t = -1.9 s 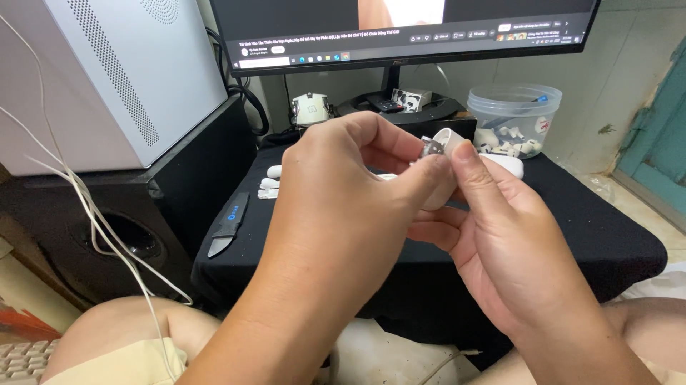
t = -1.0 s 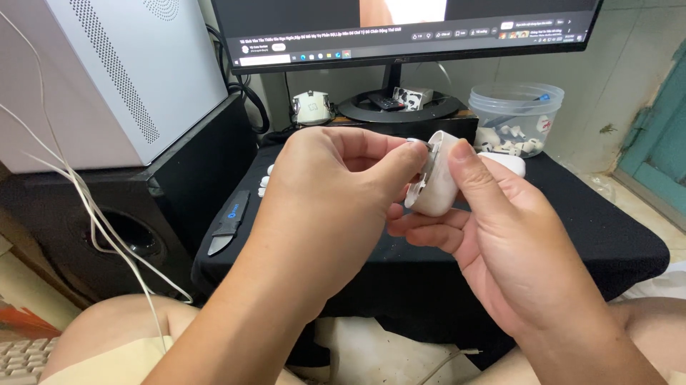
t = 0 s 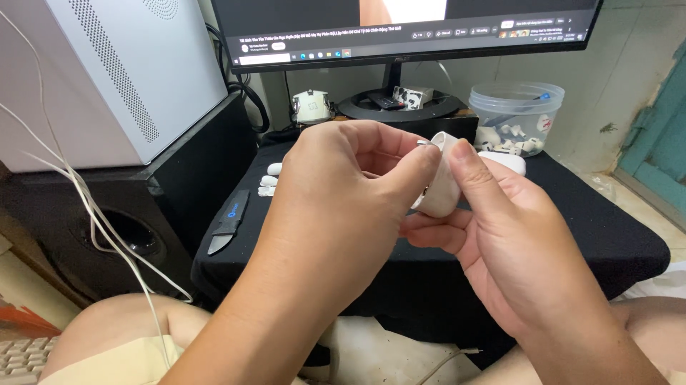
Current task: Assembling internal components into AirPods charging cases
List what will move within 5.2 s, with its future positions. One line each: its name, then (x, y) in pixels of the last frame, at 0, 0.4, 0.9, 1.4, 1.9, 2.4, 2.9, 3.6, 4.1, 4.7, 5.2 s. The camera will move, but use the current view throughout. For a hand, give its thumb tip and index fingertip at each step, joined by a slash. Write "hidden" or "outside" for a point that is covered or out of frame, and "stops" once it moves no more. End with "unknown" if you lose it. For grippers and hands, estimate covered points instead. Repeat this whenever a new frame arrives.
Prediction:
white charging case body: (441, 175) (436, 187) (422, 168) (418, 163) (413, 161) (463, 147) (460, 150) (448, 162) (438, 165) (431, 168) (422, 170)
small metal hinge: (426, 143) (427, 146) (414, 141) (413, 146) (410, 150) (494, 130) (493, 136) (476, 145) (464, 147) (449, 152) (436, 156)
white inner earbud tray: (266, 191) (266, 191) (266, 191) (266, 191) (266, 191) (266, 191) (316, 206) (376, 190) (391, 163) (423, 163) (412, 172)
left hand: (430, 155)/(429, 169) (437, 155)/(428, 165) (418, 155)/(412, 157) (423, 158)/(400, 151) (427, 156)/(391, 142) (252, 178)/(263, 174) (323, 216)/(308, 209) (367, 191)/(360, 172) (385, 168)/(400, 146) (401, 133)/(422, 95) (400, 146)/(415, 107)
right hand: (466, 147)/(412, 163) (451, 160)/(433, 141) (420, 176)/(420, 160) (418, 181)/(416, 141) (424, 180)/(413, 148) (492, 151)/(473, 125) (499, 149)/(472, 130) (479, 161)/(458, 138) (468, 163)/(446, 141) (454, 168)/(437, 144) (441, 175)/(425, 143)

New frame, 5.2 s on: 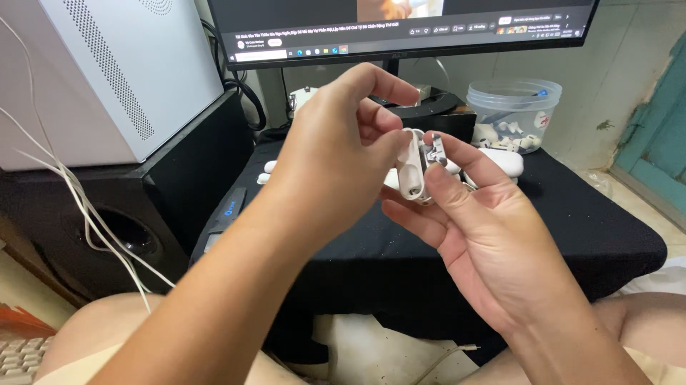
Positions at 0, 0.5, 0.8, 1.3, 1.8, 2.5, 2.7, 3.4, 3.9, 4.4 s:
white charging case body: (421, 167) (423, 161) (419, 163) (411, 185) (413, 189) (434, 196) (439, 197) stops
small metal hinge: (435, 152) (434, 152) (430, 151) (423, 165) (425, 159) (419, 165) (413, 164) (424, 168) (382, 172) hidden
white inner earbud tray: (409, 166) (417, 157) (413, 154) (400, 173) (408, 179) hidden hidden (423, 194) (427, 187) (420, 181)
left hand: (399, 142)/(414, 103) (405, 134)/(408, 112) (400, 136)/(412, 129) (382, 155)/(395, 150) (395, 142)/(405, 124) (436, 171)/(411, 179) (426, 177)/(413, 172) (416, 168)/(417, 195) (398, 185)/(415, 186) (428, 200)/(402, 226)
right hand: (440, 171)/(424, 139) (439, 171)/(423, 143) (433, 175)/(418, 145) (417, 190)/(390, 171) (420, 187)/(397, 168) (418, 211)/(415, 181) (423, 207)/(432, 180) (404, 215)/(410, 164) (419, 225)/(417, 157) (407, 232)/(406, 159)

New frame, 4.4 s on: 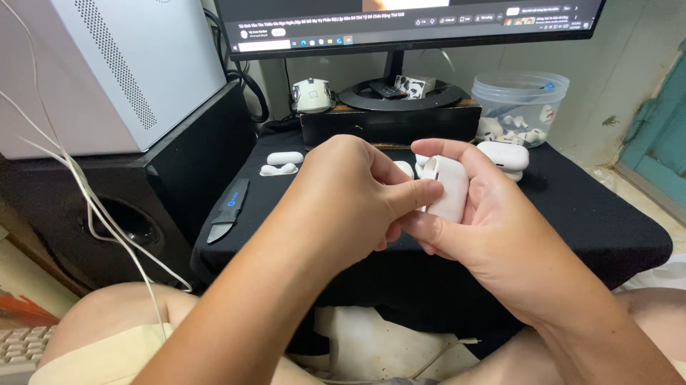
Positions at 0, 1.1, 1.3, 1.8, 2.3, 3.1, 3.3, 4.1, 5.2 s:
white charging case body: (448, 189) (447, 193) (447, 191) (447, 192) (442, 198) (442, 201) (442, 201) (481, 256) (405, 184)
small metal hinge: hidden (430, 183) (432, 183) (419, 178) (408, 174) (417, 192) (420, 197) hidden (435, 178)
white inner earbud tray: (430, 171) hidden hidden hidden hidden hidden hidden hidden (393, 171)
left hand: (434, 192)/(407, 219) (418, 199)/(404, 224) (423, 193)/(403, 224) (419, 165)/(394, 196) (420, 181)/(410, 186) (428, 192)/(410, 204) (415, 177)/(415, 194) (475, 208)/(468, 229) (397, 189)/(391, 161)
right hand: (412, 225)/(411, 152) (414, 228)/(409, 156) (412, 225)/(410, 152) (412, 222)/(412, 161) (404, 228)/(404, 168) (405, 233)/(404, 170) (402, 229)/(402, 175) (487, 173)/(462, 199) (423, 190)/(397, 168)

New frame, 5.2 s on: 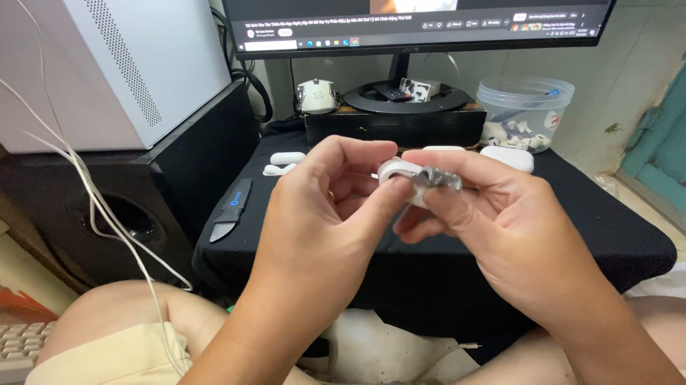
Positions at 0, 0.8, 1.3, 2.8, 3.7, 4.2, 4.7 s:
white charging case body: (409, 184) (430, 182) (449, 172) (427, 166) (434, 159) (444, 172) (441, 191)
small metal hinge: (439, 179) (443, 169) (453, 141) (407, 142) hidden hidden (443, 162)
white inner earbud tray: (398, 171) (426, 167) (448, 171) (424, 162) hidden hidden hidden
white molded lid liner: (278, 170) (278, 170) (278, 170) (278, 170) (278, 170) (278, 170) (305, 179)
left hand: (401, 189)/(396, 162) (403, 171)/(409, 153) (416, 163)/(424, 159) (417, 165)/(438, 172) (442, 189)/(432, 161) (458, 203)/(447, 172) (380, 164)/(373, 141)
right hand: (427, 191)/(401, 169) (437, 189)/(404, 162) (480, 163)/(438, 158) (441, 165)/(408, 198) (480, 165)/(449, 132) (476, 175)/(444, 152) (456, 184)/(431, 156)

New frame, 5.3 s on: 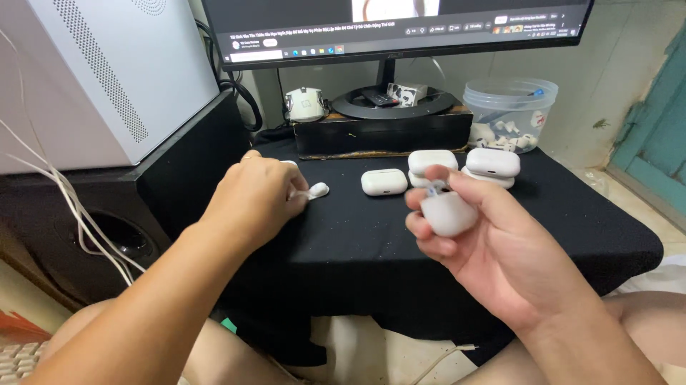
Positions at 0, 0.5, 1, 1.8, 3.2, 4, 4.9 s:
white charging case body: (449, 213) (427, 234) (420, 228) (426, 200) (402, 210) (409, 204) (416, 200)
small metal hinge: (434, 189) (417, 197) (395, 205) (416, 168) (404, 182) (399, 180) hidden
white molded lid liner: (310, 192) (412, 150) (396, 155) (423, 180) (396, 188) (405, 180) hidden
white case lid shell: (289, 164) (289, 164) (289, 164) (289, 164) (289, 164) (380, 153) (399, 177)
left hand: (296, 201)/(297, 196) (416, 168)/(411, 154) (384, 171)/(389, 164) (400, 190)/(403, 181) (395, 212)/(402, 178) (354, 166)/(370, 163) (411, 246)/(403, 195)
right hand: (459, 179)/(426, 168) (443, 166)/(428, 144) (394, 237)/(458, 106) (411, 209)/(425, 149) (420, 203)/(408, 171) (416, 213)/(410, 162) (430, 217)/(408, 162)

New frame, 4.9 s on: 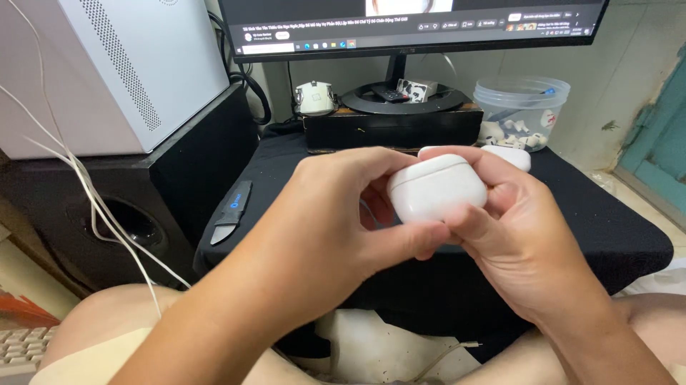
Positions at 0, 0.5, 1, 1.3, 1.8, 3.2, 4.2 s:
white charging case body: (438, 194) (427, 184) (422, 206) (413, 212) (314, 175) stops
white molded lid liner: hidden hidden hidden (409, 181) (319, 160) hidden hidden
white case lid shell: (429, 168) (421, 160) (422, 178) (412, 175) (319, 155) hidden hidden
white AirPods charging case: (394, 179) (394, 179) (394, 179) (394, 179) (394, 179) (418, 216) (308, 201)
left hand: (435, 239)/(426, 189) (425, 216)/(416, 162) (401, 181)/(402, 186) (396, 168)/(400, 190) (308, 159)/(310, 168) (401, 206)/(405, 195) (295, 190)/(291, 188)
right hand: (452, 211)/(427, 157) (442, 189)/(416, 166) (420, 220)/(404, 197) (414, 227)/(401, 206) (427, 210)/(410, 197) (412, 227)/(413, 175) (429, 206)/(414, 190)

